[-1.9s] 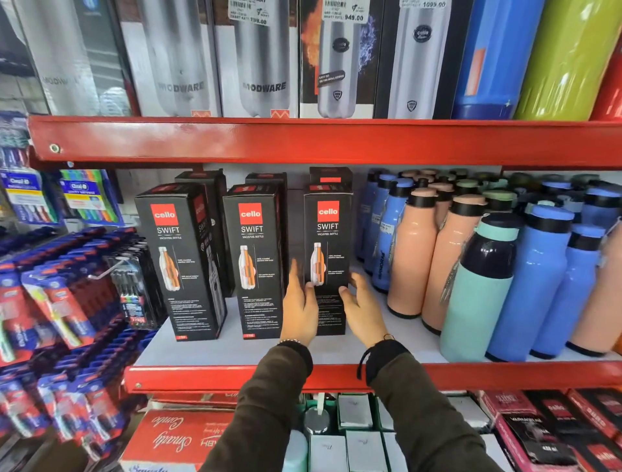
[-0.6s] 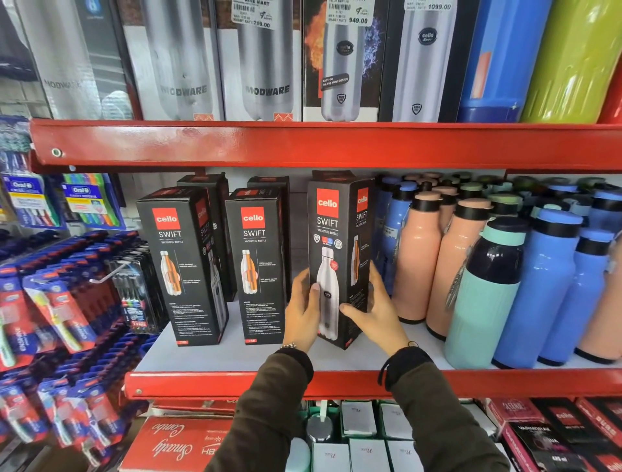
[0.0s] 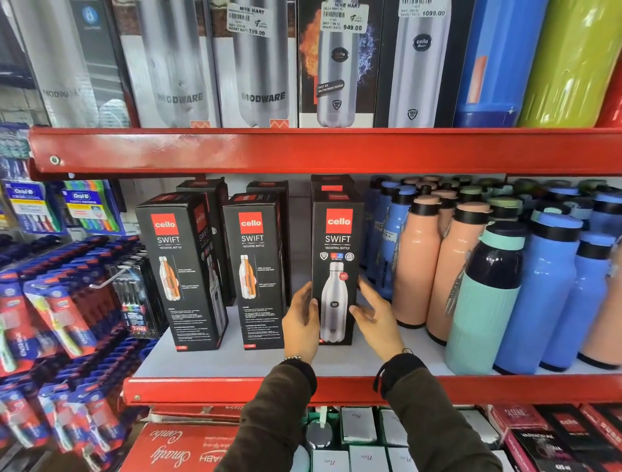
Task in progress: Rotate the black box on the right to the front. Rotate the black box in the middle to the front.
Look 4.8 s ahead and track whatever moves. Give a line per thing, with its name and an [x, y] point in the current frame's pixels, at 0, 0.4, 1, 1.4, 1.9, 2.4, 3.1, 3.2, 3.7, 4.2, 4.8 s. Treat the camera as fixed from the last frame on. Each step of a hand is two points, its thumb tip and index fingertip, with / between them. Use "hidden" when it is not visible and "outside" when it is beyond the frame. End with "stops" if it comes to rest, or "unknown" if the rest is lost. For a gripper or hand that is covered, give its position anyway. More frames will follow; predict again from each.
left hand: [313, 304]/[311, 287] [316, 305]/[312, 287] [276, 307]/[280, 293] [233, 302]/[228, 282] [237, 303]/[237, 288] [223, 296]/[239, 285] [235, 303]/[237, 293] [236, 303]/[238, 293] [240, 309]/[240, 297] [241, 311]/[241, 299] [215, 315]/[218, 300]
right hand: [353, 309]/[354, 275] [355, 311]/[358, 278] [320, 313]/[322, 297] [279, 304]/[286, 283] [270, 308]/[281, 285] [246, 317]/[285, 274] [272, 311]/[279, 276] [274, 311]/[281, 278] [279, 318]/[285, 285] [283, 317]/[289, 292] [264, 314]/[263, 297]

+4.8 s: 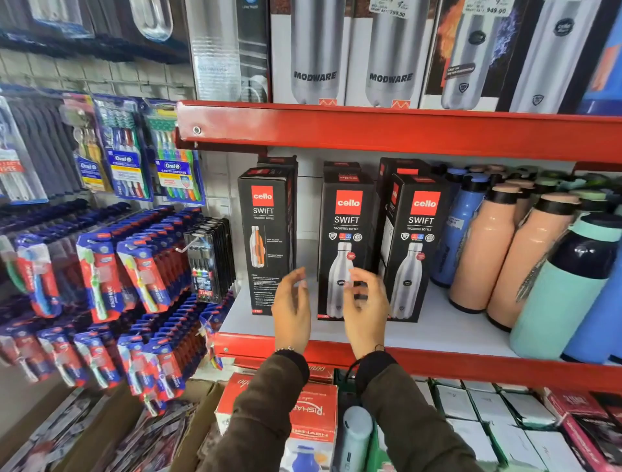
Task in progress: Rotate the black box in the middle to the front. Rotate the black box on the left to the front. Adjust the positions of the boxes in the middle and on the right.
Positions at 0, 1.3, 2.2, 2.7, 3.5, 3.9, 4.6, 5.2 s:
black Cello Swift bottle box: [267, 240] [268, 240] [267, 240] [268, 241] [263, 255] stops
left hand: [303, 282]/[303, 270] [230, 260]/[234, 247] [245, 268]/[250, 261] [245, 269]/[248, 262] [236, 290]/[237, 284] [237, 302]/[231, 288] [323, 276]/[314, 265] [318, 289]/[315, 278]
right hand: [348, 285]/[349, 270] [252, 278]/[281, 253] [278, 279]/[287, 250] [279, 275]/[286, 255] [277, 299]/[286, 280] [309, 300]/[310, 286] [354, 281]/[363, 269] [359, 293]/[363, 279]

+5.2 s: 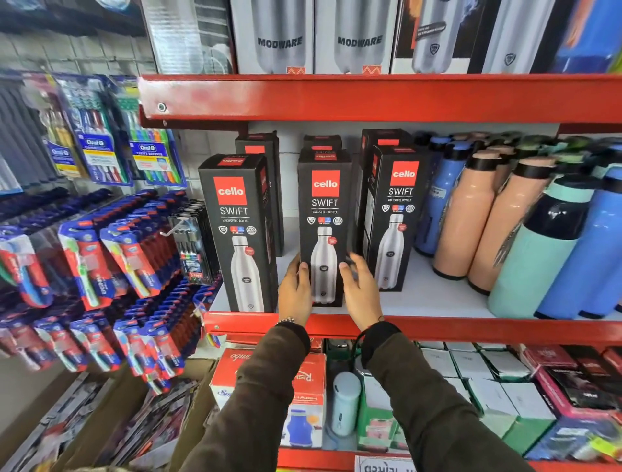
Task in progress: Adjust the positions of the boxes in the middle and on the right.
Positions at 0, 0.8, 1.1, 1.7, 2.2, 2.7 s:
left hand: [302, 265]/[300, 254] [301, 276]/[297, 266] [305, 277]/[304, 267] [358, 296]/[362, 278] [375, 248]/[366, 241] [376, 259]/[369, 252]
right hand: [342, 266]/[346, 252] [343, 282]/[346, 265] [347, 282]/[348, 265] [402, 276]/[409, 259] [406, 253]/[407, 242] [413, 264]/[413, 251]

